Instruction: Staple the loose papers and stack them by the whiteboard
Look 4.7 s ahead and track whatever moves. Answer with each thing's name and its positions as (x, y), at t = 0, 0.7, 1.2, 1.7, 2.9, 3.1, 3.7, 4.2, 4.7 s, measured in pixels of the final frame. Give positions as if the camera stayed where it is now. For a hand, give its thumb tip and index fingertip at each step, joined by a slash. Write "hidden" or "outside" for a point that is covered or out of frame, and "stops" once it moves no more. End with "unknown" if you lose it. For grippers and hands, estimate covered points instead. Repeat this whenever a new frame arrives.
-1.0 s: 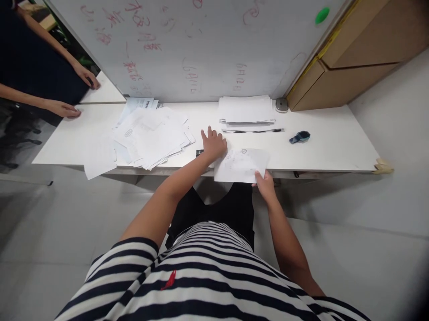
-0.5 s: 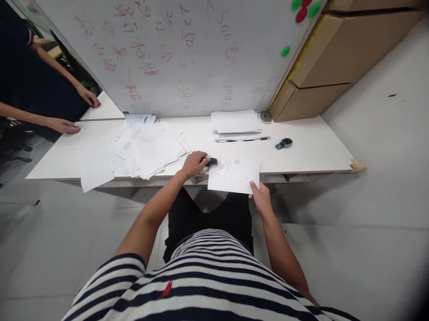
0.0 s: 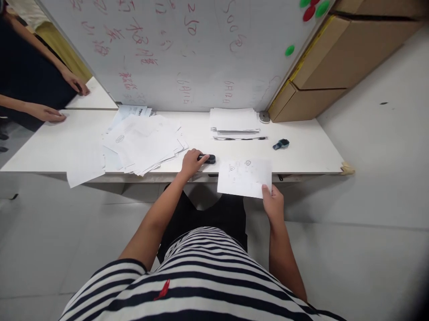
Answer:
white stamped papers: (245, 177) (239, 176) (238, 125) (234, 120) stops
white paper sheet: (158, 144) (158, 144) (158, 144) (158, 144) (158, 139) (154, 143) (214, 172) (232, 189) (227, 191)
left hand: (208, 156)/(203, 158) (208, 155)/(202, 158) (209, 155)/(203, 157) (209, 155)/(203, 158) (168, 152)/(151, 142) (155, 151)/(142, 143) (201, 187)/(210, 180) (161, 146)/(151, 134) (144, 147)/(136, 143)
right hand: (264, 185)/(261, 186) (257, 182)/(254, 179) (253, 129)/(252, 132) (239, 128)/(247, 117) (225, 156)/(225, 151) (227, 154)/(226, 151) (217, 181)/(212, 173) (240, 181)/(241, 178) (235, 183)/(235, 178)

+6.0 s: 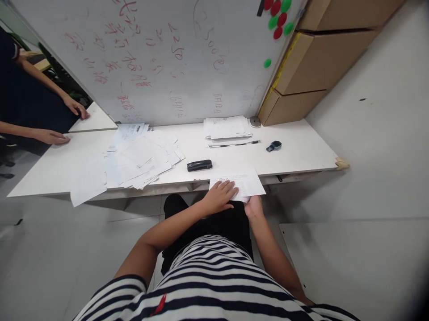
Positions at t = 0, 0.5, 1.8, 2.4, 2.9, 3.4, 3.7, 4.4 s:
white paper sheet: (238, 188) (237, 193) (210, 170) (207, 169) (222, 169) (238, 183) (231, 186) (221, 184)
white paper sheet: (237, 185) (236, 189) (205, 171) (203, 170) (218, 169) (235, 183) (227, 185) (218, 184)
left hand: (233, 204)/(236, 190) (226, 200)/(233, 198) (196, 175)/(197, 178) (199, 175)/(200, 175) (199, 175)/(201, 173) (203, 170)/(201, 163) (204, 170)/(201, 164) (201, 157)/(204, 157)
right hand: (250, 185)/(245, 181) (253, 186)/(246, 188) (218, 176)/(217, 173) (223, 176)/(220, 172) (232, 180)/(232, 177) (247, 193)/(247, 190) (241, 193)/(241, 191) (232, 190)/(231, 188)

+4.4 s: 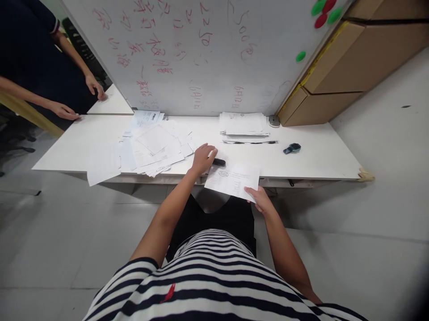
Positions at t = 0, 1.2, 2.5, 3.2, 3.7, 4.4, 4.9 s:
white paper sheet: (233, 181) (234, 179) (246, 178) (243, 165) (244, 145) (244, 124) (245, 124)
white paper sheet: (233, 181) (234, 179) (246, 178) (243, 165) (244, 145) (244, 124) (245, 124)
left hand: (217, 151)/(218, 151) (228, 149)/(223, 145) (211, 161)/(210, 155) stops
right hand: (244, 188)/(243, 186) (244, 188)/(244, 187) (261, 182)/(259, 181) (257, 169)/(257, 169) unknown

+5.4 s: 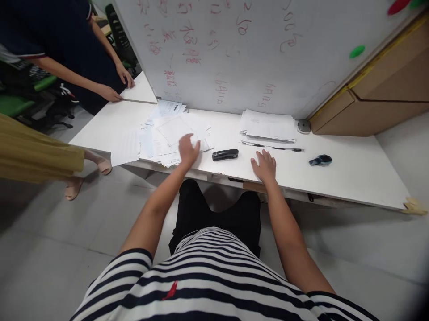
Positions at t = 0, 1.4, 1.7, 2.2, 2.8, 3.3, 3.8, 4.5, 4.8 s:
white sheet with printed border: (176, 132) (174, 133) (195, 139) (222, 172) (226, 188) (226, 189) (229, 187) (256, 176) (251, 181)
white paper sheet: hidden hidden hidden (153, 139) (153, 139) (151, 140) (178, 142) (227, 170) (232, 178)
left hand: (199, 142)/(193, 135) (176, 140)/(176, 131) (184, 144)/(183, 134) (205, 175)/(212, 167) (161, 142)/(149, 143) (162, 145)/(154, 140) (168, 142)/(167, 140) (219, 164)/(218, 168) (223, 168)/(223, 171)
right hand: (253, 159)/(257, 153) (253, 158)/(256, 153) (256, 157)/(258, 151) (246, 168)/(235, 163) (242, 196)/(240, 190) (241, 197)/(240, 190) (241, 195)/(240, 190) (278, 193)/(274, 188) (267, 192)/(264, 190)

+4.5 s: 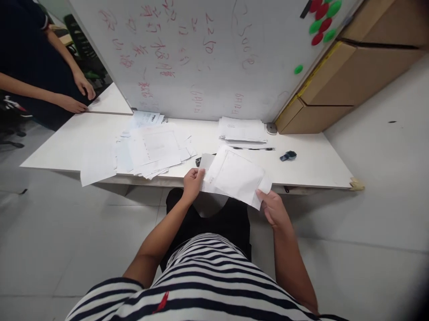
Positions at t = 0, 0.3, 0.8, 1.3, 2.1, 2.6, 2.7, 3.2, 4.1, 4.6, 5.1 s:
black stapler: (199, 161) (199, 161) (199, 161) (199, 161) (206, 160) (210, 159) (213, 158) (213, 163) stops
white sheet with printed border: (237, 177) (234, 182) (228, 187) (232, 181) (222, 165) (237, 176) (243, 181) (240, 186) (231, 183) stops
white paper sheet: (210, 174) (215, 181) (230, 188) (234, 181) (223, 166) (237, 177) (244, 181) (241, 186) (232, 182) stops
left hand: (203, 169)/(203, 174) (207, 174)/(208, 177) (213, 186)/(213, 181) (215, 181)/(215, 176) (211, 164)/(211, 163) (215, 159)/(215, 156) (218, 160)/(216, 152) (218, 169)/(212, 162) (220, 166)/(215, 162) (222, 152)/(220, 148) (223, 154)/(220, 145)
right hand: (258, 189)/(255, 185) (250, 190)/(247, 188) (243, 193)/(243, 193) (246, 187)/(247, 182) (232, 171)/(231, 169) (248, 188)/(246, 189) (253, 193)/(251, 195) (252, 196)/(250, 198) (241, 191)/(241, 195) stops

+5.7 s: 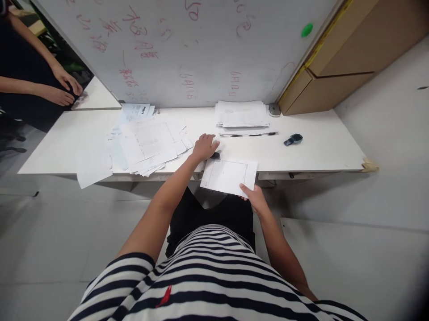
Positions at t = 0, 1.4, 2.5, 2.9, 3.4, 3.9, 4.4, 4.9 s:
white sheet with printed border: (229, 176) (236, 181) (259, 128) (249, 120) (240, 113) stops
white paper sheet: (229, 176) (236, 181) (259, 128) (249, 120) (240, 113) stops
left hand: (219, 142)/(217, 136) (206, 155)/(204, 152) (209, 155)/(204, 151) (209, 155)/(204, 152) (209, 155)/(204, 152) (204, 155)/(201, 145) (173, 150)/(167, 142) (169, 145)/(165, 142)
right hand: (240, 184)/(240, 187) (251, 187)/(250, 191) (268, 136)/(268, 134) unknown

